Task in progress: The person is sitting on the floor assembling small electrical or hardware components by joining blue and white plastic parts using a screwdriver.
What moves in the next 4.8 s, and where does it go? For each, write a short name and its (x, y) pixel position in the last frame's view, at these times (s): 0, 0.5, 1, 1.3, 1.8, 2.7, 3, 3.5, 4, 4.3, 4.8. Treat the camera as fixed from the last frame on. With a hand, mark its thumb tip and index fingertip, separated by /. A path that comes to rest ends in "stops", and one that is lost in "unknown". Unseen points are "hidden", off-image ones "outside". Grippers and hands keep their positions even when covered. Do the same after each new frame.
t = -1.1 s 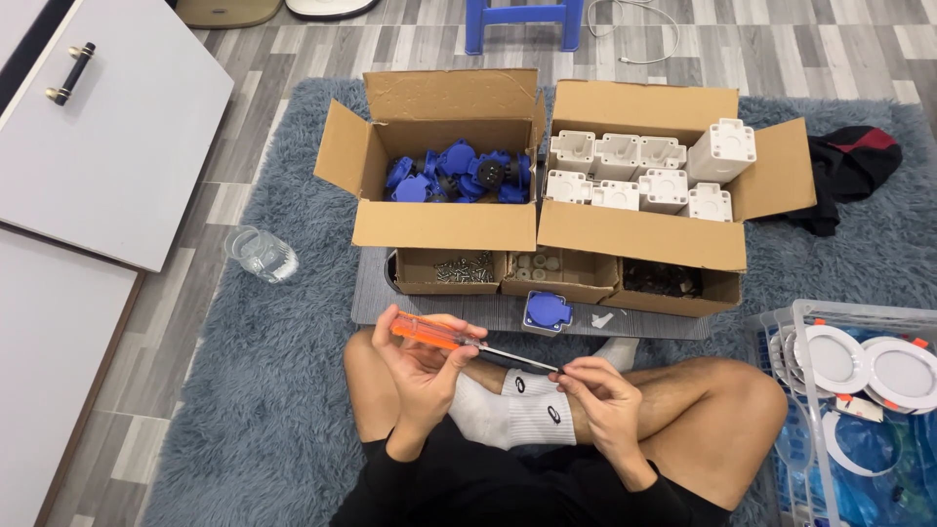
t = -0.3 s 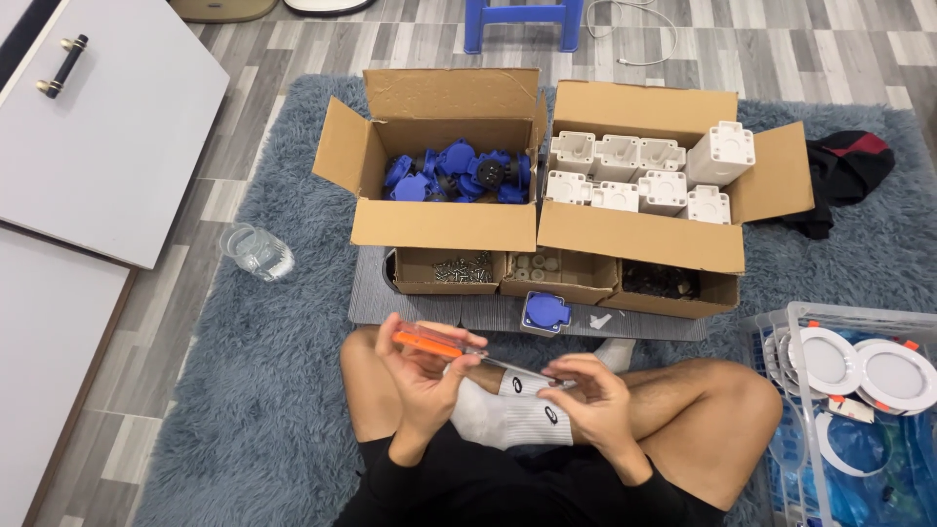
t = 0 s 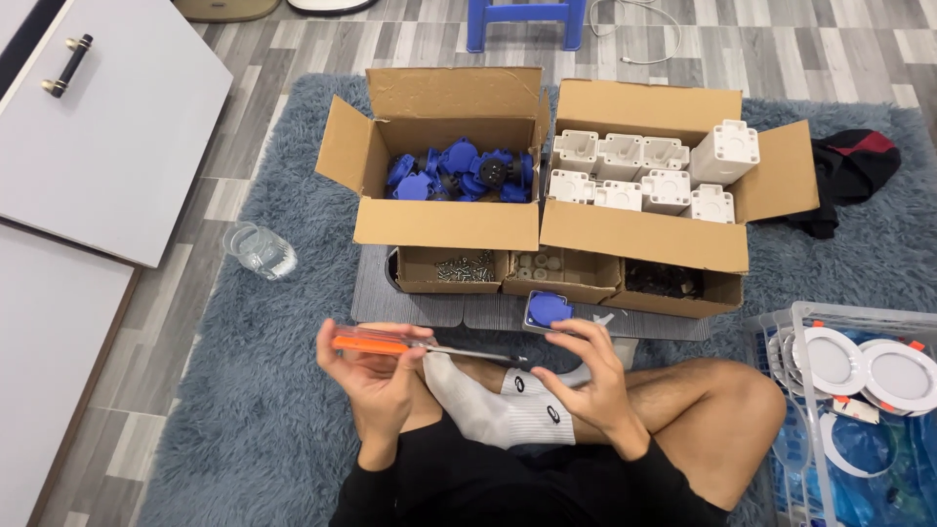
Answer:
orange-handled screwdriver: (410, 347) (400, 338) (416, 323) (446, 306) (505, 284) (543, 286) (543, 278) (541, 275) (544, 278) stops
small metal screw: (523, 359) (503, 340) (502, 326) hidden hidden hidden hidden hidden hidden hidden hidden
left hand: (422, 349)/(334, 317) (418, 339)/(316, 316) (434, 325)/(337, 293) (460, 311)/(386, 262) (528, 292)/(487, 237) (541, 265)/(572, 245) (561, 276)/(568, 235) (554, 273)/(564, 226) (566, 274)/(572, 228) (558, 282)/(577, 238) (536, 268)/(574, 238)
right hand: (534, 371)/(547, 337) (515, 336)/(519, 322) (521, 336)/(533, 334) (528, 333)/(539, 341) (531, 336)/(543, 344) stops

